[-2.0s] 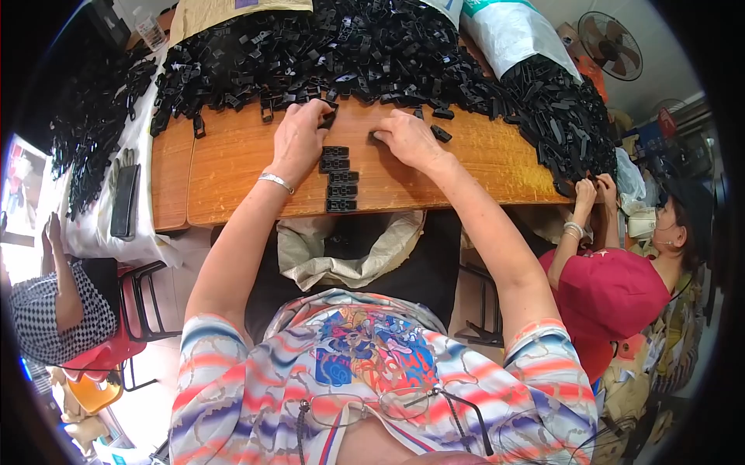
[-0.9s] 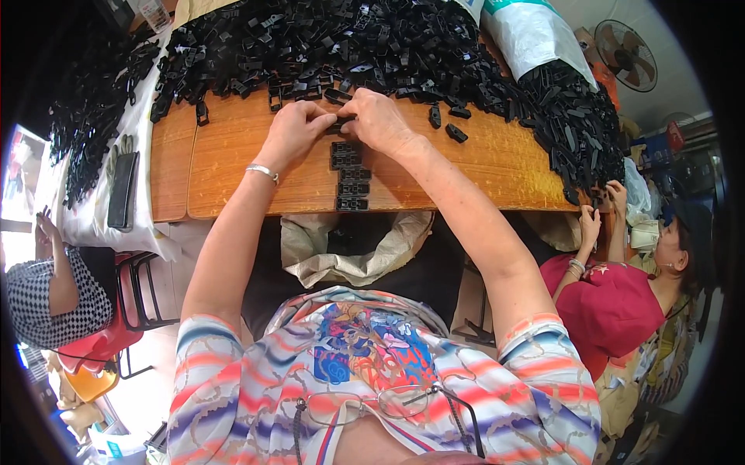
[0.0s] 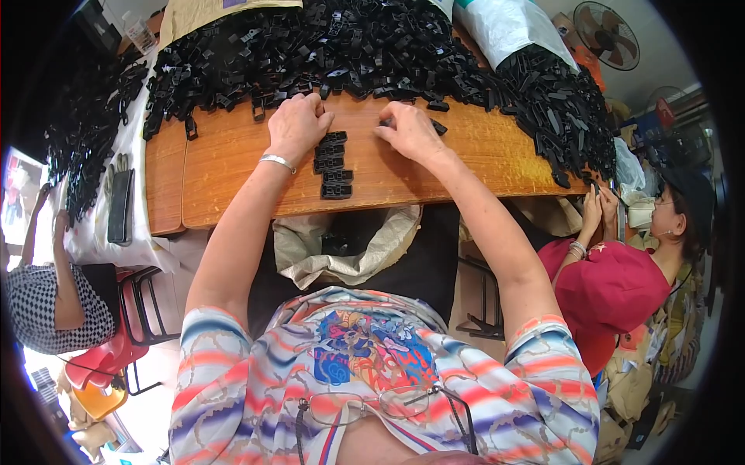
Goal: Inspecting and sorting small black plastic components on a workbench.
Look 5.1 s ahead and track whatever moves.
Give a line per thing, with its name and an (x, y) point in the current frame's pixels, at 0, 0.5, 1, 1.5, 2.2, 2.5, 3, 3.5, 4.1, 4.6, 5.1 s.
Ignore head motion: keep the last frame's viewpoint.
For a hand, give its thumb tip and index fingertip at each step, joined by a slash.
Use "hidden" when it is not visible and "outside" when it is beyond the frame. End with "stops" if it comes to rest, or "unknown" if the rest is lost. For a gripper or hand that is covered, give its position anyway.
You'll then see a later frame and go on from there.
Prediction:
row of assembled black buckles: (334, 170) (334, 170) (334, 170) (334, 170) (334, 170) (334, 170) (333, 168) (338, 203) hidden hidden hidden
black plastic buckle frame: (333, 136) (333, 136) (333, 136) (333, 136) (333, 136) (333, 136) (327, 136) (335, 184) hidden hidden hidden
black plastic buckle frame: (322, 107) (326, 111) (331, 117) (335, 115) (324, 120) (325, 120) (331, 123) (332, 174) hidden hidden hidden
black plastic buckle insert: (385, 123) (366, 132) (355, 120) (355, 131) (334, 116) (334, 118) (338, 122) (339, 175) hidden hidden hidden
left hand: (328, 112)/(316, 112) (325, 117)/(318, 104) (331, 113)/(325, 99) (332, 121)/(326, 108) (326, 128)/(324, 111) (325, 126)/(325, 116) (326, 122)/(316, 121) (320, 178)/(322, 169) (327, 276)/(327, 260) (297, 260)/(304, 257) (312, 251)/(313, 243)
right hand: (378, 128)/(385, 117) (373, 126)/(370, 119) (367, 134)/(364, 129) (359, 137)/(366, 127) (341, 119)/(331, 108) (337, 121)/(333, 111) (338, 126)/(337, 119) (348, 173)/(343, 162) (388, 249)/(376, 243) (398, 253)/(398, 252) (377, 273)/(371, 262)

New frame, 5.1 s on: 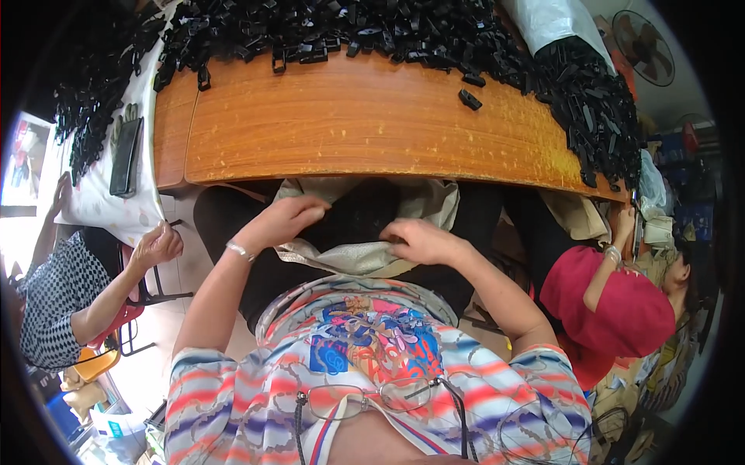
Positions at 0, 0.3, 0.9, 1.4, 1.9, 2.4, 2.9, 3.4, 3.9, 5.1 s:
black plastic buckle frame: hidden hidden hidden hidden hidden (313, 98) (330, 116) (335, 134) (342, 139) hidden
black plastic buckle insert: (470, 100) (470, 100) (470, 100) (460, 106) (453, 109) (423, 120) (398, 129) (355, 129) (349, 136) hidden
black plastic buckle insert: (474, 80) (474, 80) (474, 80) (474, 80) (474, 80) (474, 80) (474, 80) (474, 80) (474, 80) (451, 92)
left hand: (324, 218)/(325, 210) (328, 204)/(325, 198) (237, 115)/(242, 109) (199, 45)/(185, 45) (300, 50)/(287, 35) (316, 103)/(310, 82) (325, 125)/(322, 107) (330, 143)/(328, 124) (335, 138)/(326, 134) (343, 123)/(342, 121)
right hand: (390, 249)/(384, 236) (386, 241)/(378, 239) (441, 169)/(436, 162) (456, 108)/(458, 95) (448, 107)/(453, 100) (418, 124)/(423, 112) (398, 137)/(402, 122) (354, 135)/(357, 120) (348, 146)/(356, 126) (450, 94)/(449, 84)

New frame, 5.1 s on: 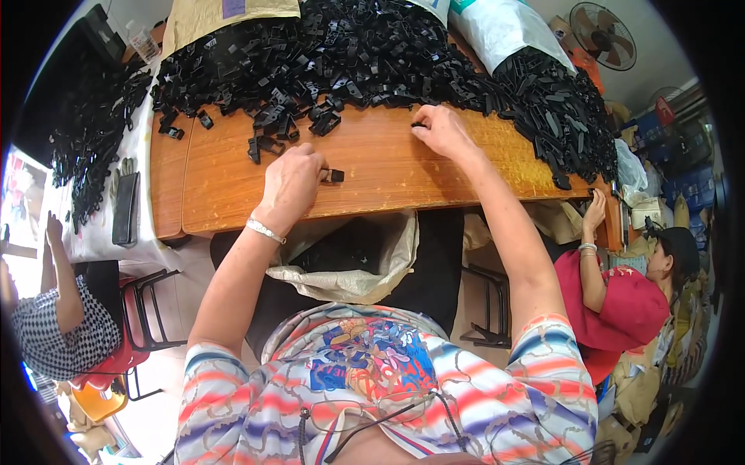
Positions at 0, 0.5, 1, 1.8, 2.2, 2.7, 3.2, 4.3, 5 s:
black plastic buckle frame: (332, 176) (325, 173) (327, 178) (323, 179) (334, 194) hidden hidden hidden hidden
black plastic buckle insert: (418, 126) (386, 157) (356, 165) (335, 177) (339, 191) hidden hidden hidden hidden
black plastic buckle frame: (254, 150) (254, 150) (254, 150) (254, 150) (254, 150) (254, 155) (309, 167) (339, 167) (358, 170)
black plastic buckle insert: hidden hidden hidden hidden hidden hidden (330, 118) (377, 143) (370, 152)
left hand: (320, 169)/(319, 167) (315, 171)/(316, 167) (318, 172)/(317, 167) (320, 187)/(315, 179) (321, 188)/(313, 185) (253, 160)/(260, 143) (313, 176)/(309, 158) (335, 177)/(330, 160) (357, 196)/(356, 169)
right hand: (417, 128)/(416, 118) (391, 150)/(397, 140) (365, 171)/(362, 157) (340, 182)/(335, 170) (341, 201)/(339, 186) (342, 145)/(339, 138) (330, 124)/(333, 106) (381, 146)/(381, 133) (375, 153)/(384, 143)

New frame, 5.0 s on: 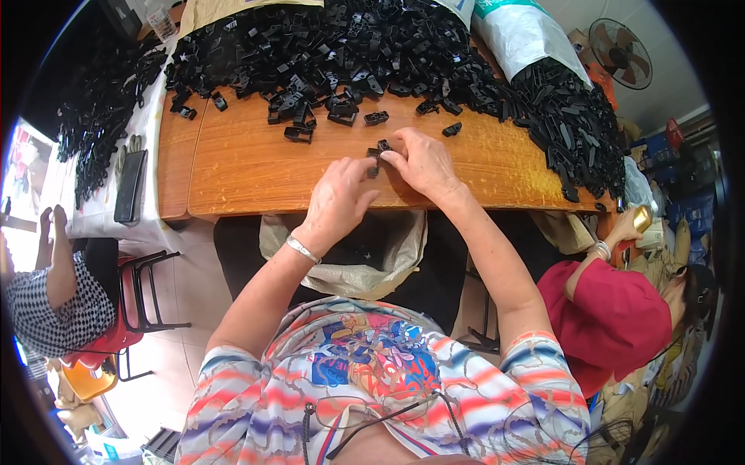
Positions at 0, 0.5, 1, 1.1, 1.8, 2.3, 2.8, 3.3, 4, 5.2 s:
black plastic buckle frame: (372, 164) (377, 169) (367, 164) (365, 164) (371, 192) hidden hidden hidden hidden hidden
black plastic buckle insert: (384, 148) (396, 150) (376, 162) (374, 163) (380, 189) hidden hidden hidden hidden hidden
black plastic buckle frame: hidden hidden hidden hidden hidden (349, 121) (363, 127) (366, 150) (360, 169) hidden
black plastic buckle insert: (376, 117) (376, 117) (376, 117) (376, 117) (376, 117) (373, 120) (380, 123) (378, 150) (367, 166) hidden
black plastic buckle frame: hidden hidden hidden hidden hidden hidden hidden (342, 119) (342, 119) (372, 135)
left hand: (369, 190)/(369, 163) (364, 168)/(377, 153) (362, 175)/(355, 160) (363, 175)/(356, 160) (363, 180)/(353, 176) (342, 114)/(338, 106) (366, 133)/(362, 119) (372, 158)/(368, 144) (357, 160)/(346, 159) (366, 136)/(366, 123)
right hand: (389, 149)/(399, 139) (402, 154)/(406, 146) (383, 168)/(380, 155) (382, 168)/(379, 156) (375, 195)/(377, 181) (378, 122)/(374, 109) (379, 133)/(384, 120) (382, 157)/(379, 143) (364, 178)/(380, 169) (383, 145)/(387, 129)

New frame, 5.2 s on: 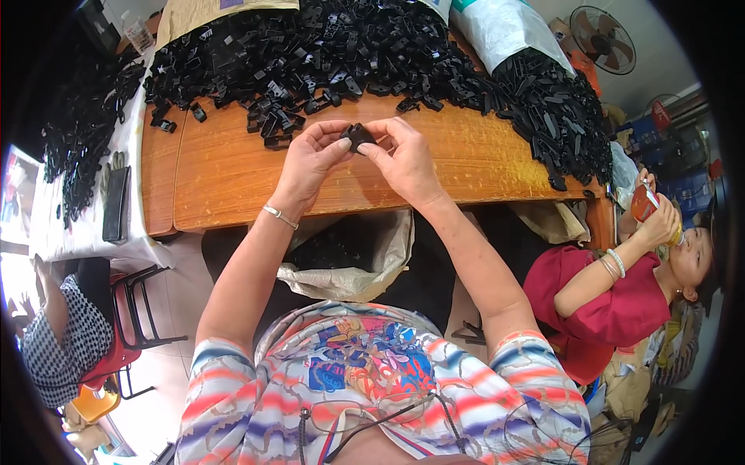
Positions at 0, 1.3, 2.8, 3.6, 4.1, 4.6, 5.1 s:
black plastic buckle frame: (277, 142) (282, 146) (328, 156) (325, 171) (323, 246) hidden hidden
black plastic buckle insert: hidden (399, 110) (337, 152) (332, 173) hidden hidden hidden
black plastic buckle frame: hidden hidden hidden hidden hidden (268, 128) (280, 137)
black plastic buckle insert: hidden hidden hidden hidden hidden (423, 102) (383, 146)
left hand: (346, 139)/(346, 125) (282, 150)/(278, 137) (322, 161)/(326, 143) (335, 176)/(332, 156) (328, 242)/(332, 224) (273, 135)/(262, 121) (286, 141)/(273, 129)
right hand: (363, 147)/(367, 130) (394, 114)/(399, 104) (338, 165)/(341, 146) (336, 187)/(343, 170) (418, 119)/(422, 111) (422, 105)/(434, 101) (390, 146)/(392, 138)

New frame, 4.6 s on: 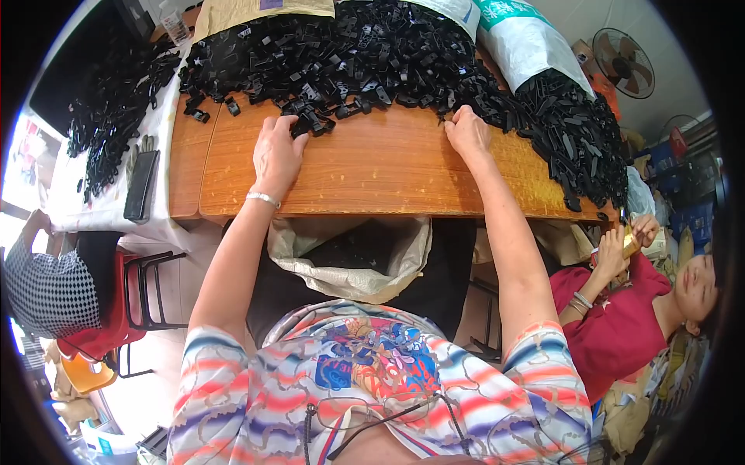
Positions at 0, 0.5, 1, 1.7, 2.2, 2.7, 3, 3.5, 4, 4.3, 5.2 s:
black plastic buckle frame: (299, 128) (310, 138) (340, 148) (357, 157) (350, 166) hidden hidden hidden hidden hidden hidden
black plastic buckle insert: (448, 117) (407, 155) (368, 158) (367, 155) (357, 169) hidden hidden hidden hidden hidden hidden
black plastic buckle frame: hidden hidden (324, 126) (324, 126) (324, 126) (324, 126) (324, 126) (330, 128) (332, 137) stops
black plastic buckle insert: hidden hidden hidden hidden hidden hidden hidden (371, 107) (349, 124) (360, 128) (389, 130)
left hand: (303, 135)/(294, 121) (316, 143)/(304, 130) (349, 161)/(338, 151) (356, 163)/(353, 150) (361, 169)/(360, 148) (353, 230)/(351, 209) (320, 157)/(324, 141) (319, 132)/(323, 122) (326, 134)/(332, 129) (336, 138)/(342, 133) (333, 134)/(337, 133)
right hand: (446, 120)/(458, 117) (414, 156)/(417, 149) (367, 170)/(370, 155) (370, 169)/(372, 154) (364, 181)/(368, 166) (381, 165)/(386, 163) (385, 95)/(395, 92) (366, 113)/(372, 104) (346, 130)/(349, 117) (344, 133)/(345, 117) (374, 134)/(377, 120)

